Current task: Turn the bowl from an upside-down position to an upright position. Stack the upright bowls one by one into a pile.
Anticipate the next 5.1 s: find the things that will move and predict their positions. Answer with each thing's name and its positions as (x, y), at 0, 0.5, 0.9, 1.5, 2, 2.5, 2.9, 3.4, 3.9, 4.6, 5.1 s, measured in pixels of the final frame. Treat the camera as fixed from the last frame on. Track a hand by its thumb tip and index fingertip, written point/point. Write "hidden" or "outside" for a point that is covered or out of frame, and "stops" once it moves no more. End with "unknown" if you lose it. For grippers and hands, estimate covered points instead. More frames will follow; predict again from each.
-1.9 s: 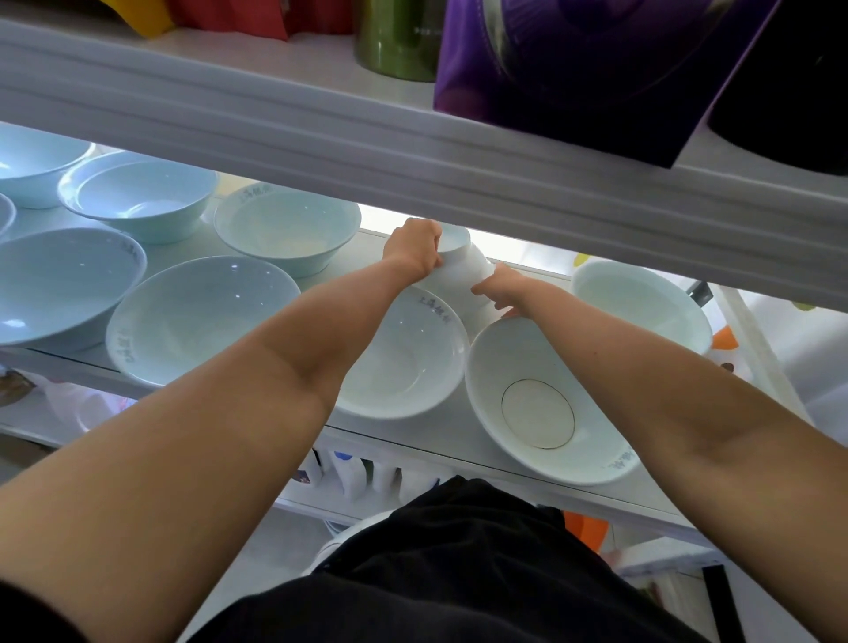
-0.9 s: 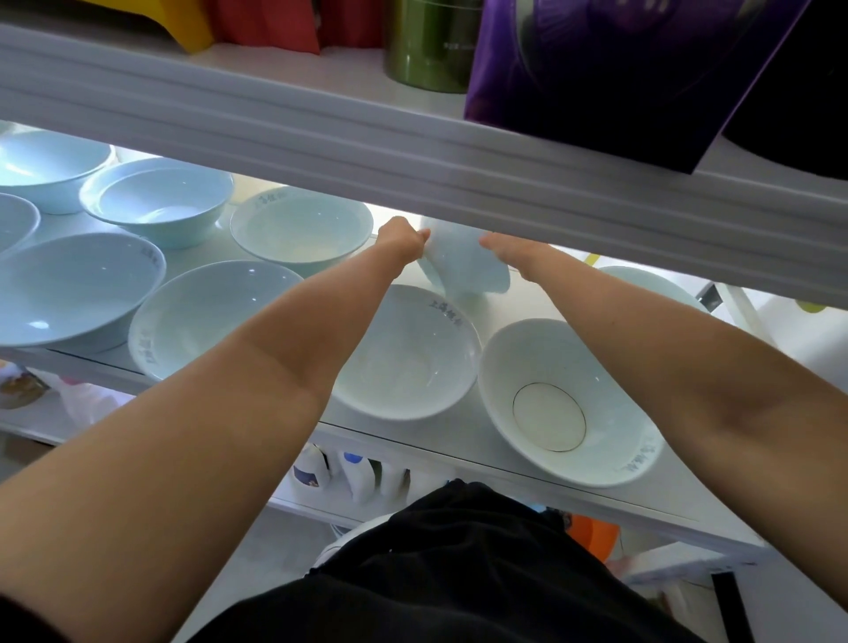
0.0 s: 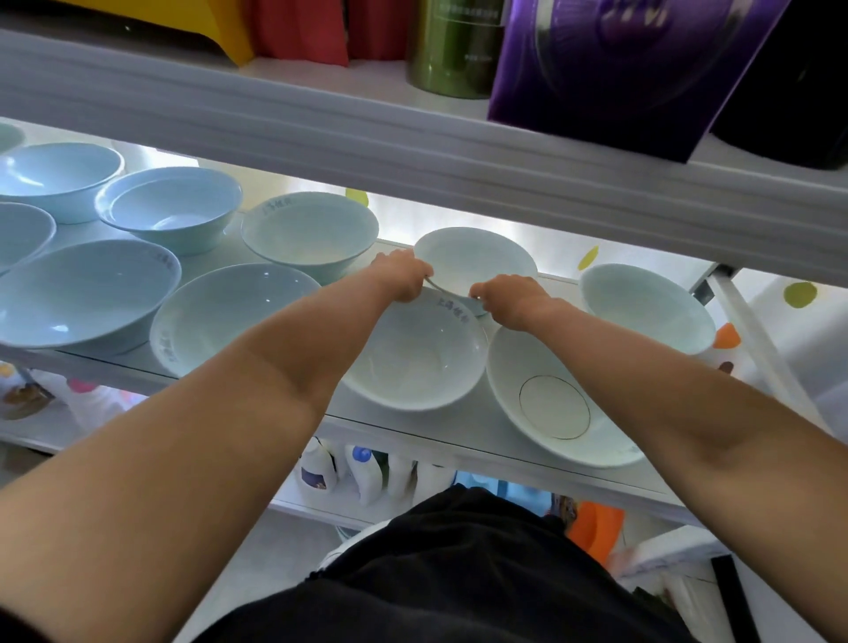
left hand: (409, 276)/(429, 269) (415, 282)/(410, 253) (296, 327)/(289, 280) (55, 295)/(55, 242) outside outside outside outside outside outside outside
right hand: (496, 296)/(477, 296) (480, 313)/(482, 289) (448, 326)/(470, 299) (234, 274)/(271, 252) outside outside outside outside outside outside outside

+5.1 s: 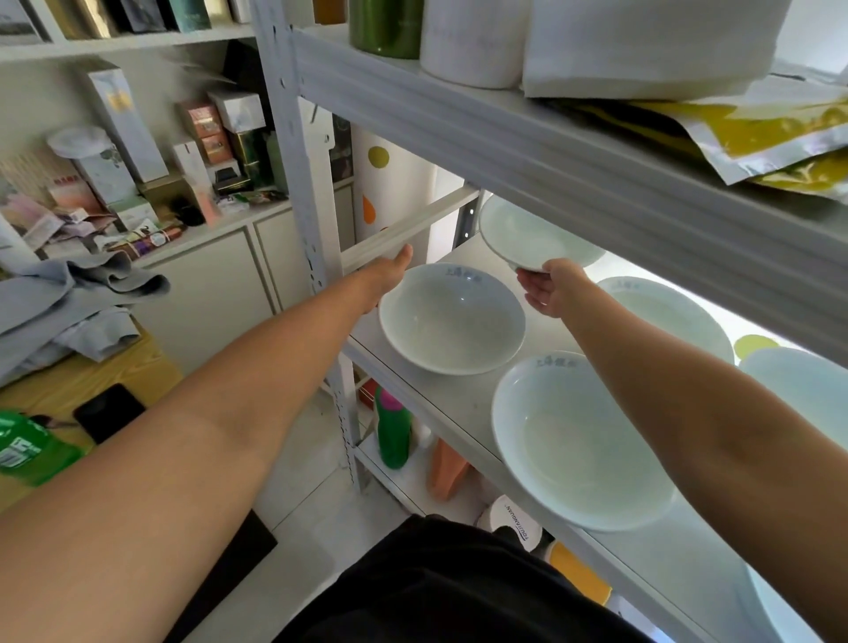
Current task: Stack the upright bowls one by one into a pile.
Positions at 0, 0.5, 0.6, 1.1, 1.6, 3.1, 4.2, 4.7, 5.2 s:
pale blue ceramic bowl: (537, 239) (484, 246) (463, 268) (452, 308) (446, 303) stops
pale blue ceramic bowl: (669, 322) (669, 322) (669, 322) (669, 322) (653, 329) (664, 322) (592, 432) stops
pale blue ceramic bowl: (583, 441) (583, 441) (583, 441) (583, 441) (583, 441) (583, 441) (583, 441) (583, 441) (551, 501)
left hand: (411, 242)/(399, 277) (396, 186)/(422, 216) (414, 195)/(429, 232) (428, 267)/(409, 267) (519, 279)/(504, 257) (602, 272)/(608, 277) (515, 395)/(503, 397) (515, 398)/(494, 385) (531, 437)/(536, 392)
right hand: (542, 274)/(526, 268) (529, 287)/(516, 294) (516, 307)/(506, 314) (507, 337)/(514, 355) (670, 364)/(665, 368) (735, 357)/(717, 366) (666, 496)/(658, 530) (666, 487)/(698, 479) (655, 485)/(653, 476)

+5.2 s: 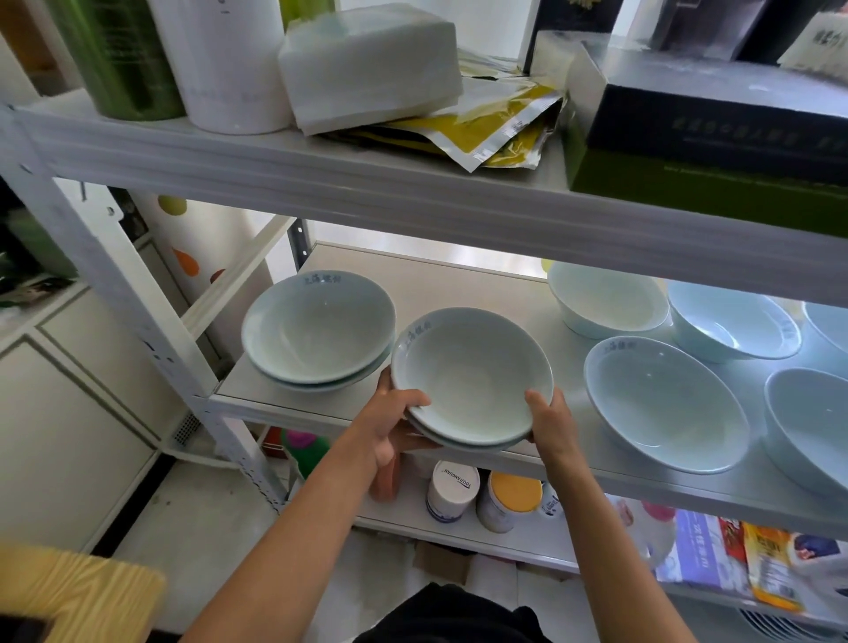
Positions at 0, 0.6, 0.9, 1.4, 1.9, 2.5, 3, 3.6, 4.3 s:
pale blue ceramic bowl: (472, 375) (452, 298) (385, 284) (333, 301) (326, 308) (322, 303) (292, 307) stops
pale blue ceramic bowl: (469, 443) (454, 376) (392, 356) (339, 366) (333, 372) (330, 364) (286, 358) stops
left hand: (433, 402)/(422, 365) (397, 310)/(383, 278) (327, 297)/(314, 271) (266, 322)/(256, 311) (257, 313)/(238, 306) (243, 310)/(231, 315) (379, 286)/(354, 241) (621, 347)/(607, 303) (604, 331)/(584, 312)
right hand: (529, 390)/(526, 384) (512, 311)/(510, 310) (449, 290)/(448, 294) (393, 311)/(398, 317) (386, 318)/(395, 322) (373, 309)/(395, 319) (480, 316)/(495, 292) (679, 346)/(685, 327) (652, 325)/(646, 318)

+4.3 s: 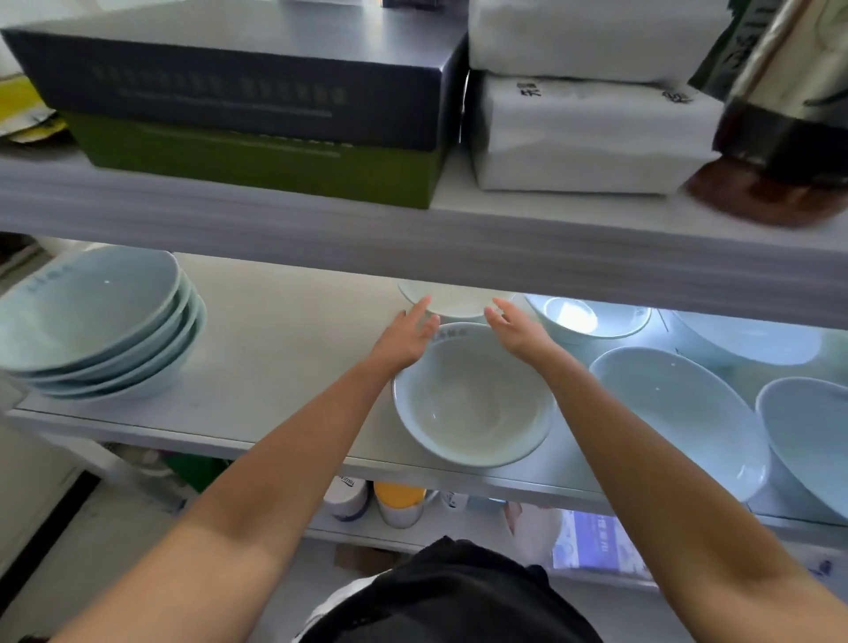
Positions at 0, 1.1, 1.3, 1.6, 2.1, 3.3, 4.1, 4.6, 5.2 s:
pale blue ceramic bowl: (458, 298) (467, 295) (485, 306) (487, 339) (476, 374) (475, 386) stops
pale blue ceramic bowl: (590, 317) (590, 317) (590, 317) (590, 317) (590, 317) (590, 317) (590, 317) (603, 312) (648, 323)
left hand: (435, 318)/(426, 299) (446, 287)/(435, 277) (452, 314)/(440, 307) (448, 377)/(437, 368) (432, 414)/(424, 403) (557, 379)/(540, 322) (603, 331)/(571, 348) (594, 324)/(588, 329) (668, 347)/(654, 349)
right hand: (484, 309)/(492, 301) (507, 291)/(499, 284) (543, 304)/(534, 307) (559, 353)/(541, 322) (549, 396)/(536, 362) (617, 382)/(612, 354) (623, 334)/(615, 330) (619, 336)/(620, 337) (695, 353)/(700, 346)

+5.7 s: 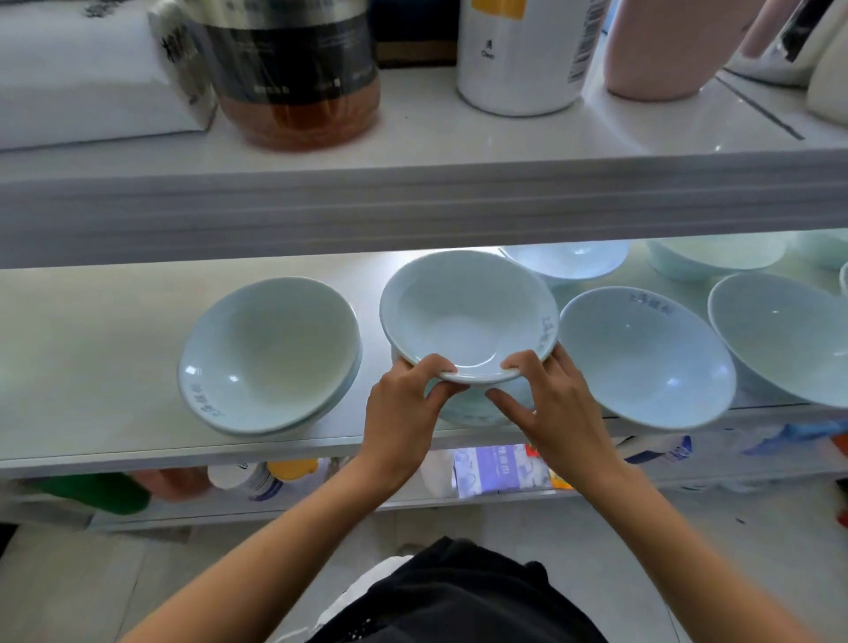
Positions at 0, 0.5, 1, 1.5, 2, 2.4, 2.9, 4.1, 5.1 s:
pale blue ceramic bowl: (469, 316) (475, 336) (476, 344) (477, 345) (472, 345) (457, 312) (322, 296) (260, 332) (285, 336)
pale blue ceramic bowl: (474, 402) (474, 402) (474, 402) (479, 421) (477, 423) (465, 393) (339, 374) (288, 405) (292, 383)
left hand: (459, 376)/(454, 372) (426, 397)/(434, 350) (421, 370)/(400, 338) (440, 389)/(433, 364) (433, 402)/(424, 356) (407, 362)/(400, 321) (259, 334)/(253, 315) (181, 361)/(153, 384) (558, 303)/(572, 263)
right hand: (491, 390)/(509, 368) (490, 412)/(510, 374) (504, 413)/(541, 350) (529, 375)/(542, 351) (523, 363)/(525, 345) (518, 312)/(518, 294) (395, 281)/(387, 267) (314, 320)/(338, 290) (615, 311)/(627, 281)

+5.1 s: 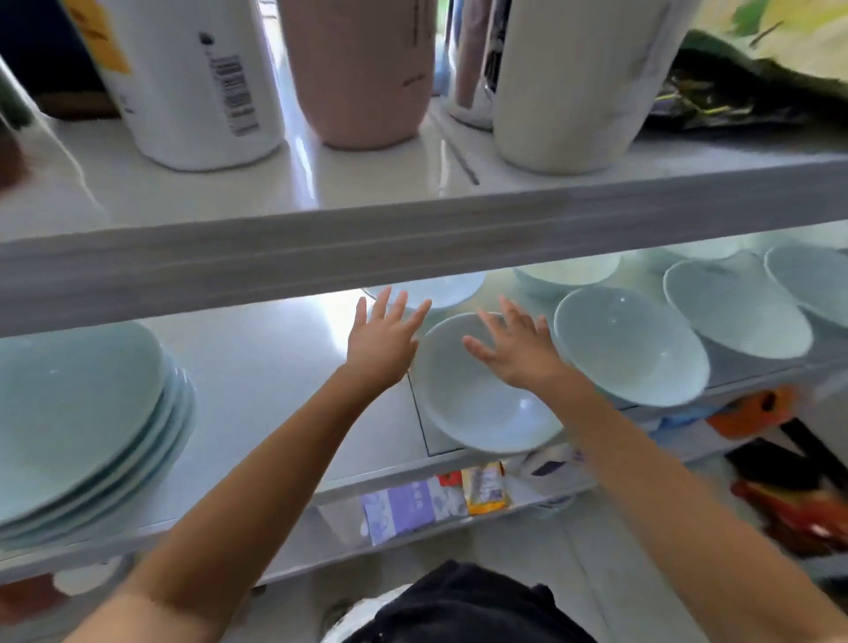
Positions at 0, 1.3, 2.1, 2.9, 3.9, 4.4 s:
pale blue ceramic bowl: (431, 290) (431, 287) (504, 330) (505, 367) (577, 355) (577, 355)
left hand: (416, 334)/(426, 293) (378, 296)/(388, 286) (414, 349)/(442, 318) (432, 386)/(446, 393) (549, 258)/(526, 262) (557, 261)/(558, 249)
right hand: (467, 337)/(481, 305) (463, 277)/(459, 289) (544, 308)/(559, 342) (547, 364)/(569, 373) (619, 251)/(614, 247) (612, 261)/(599, 275)

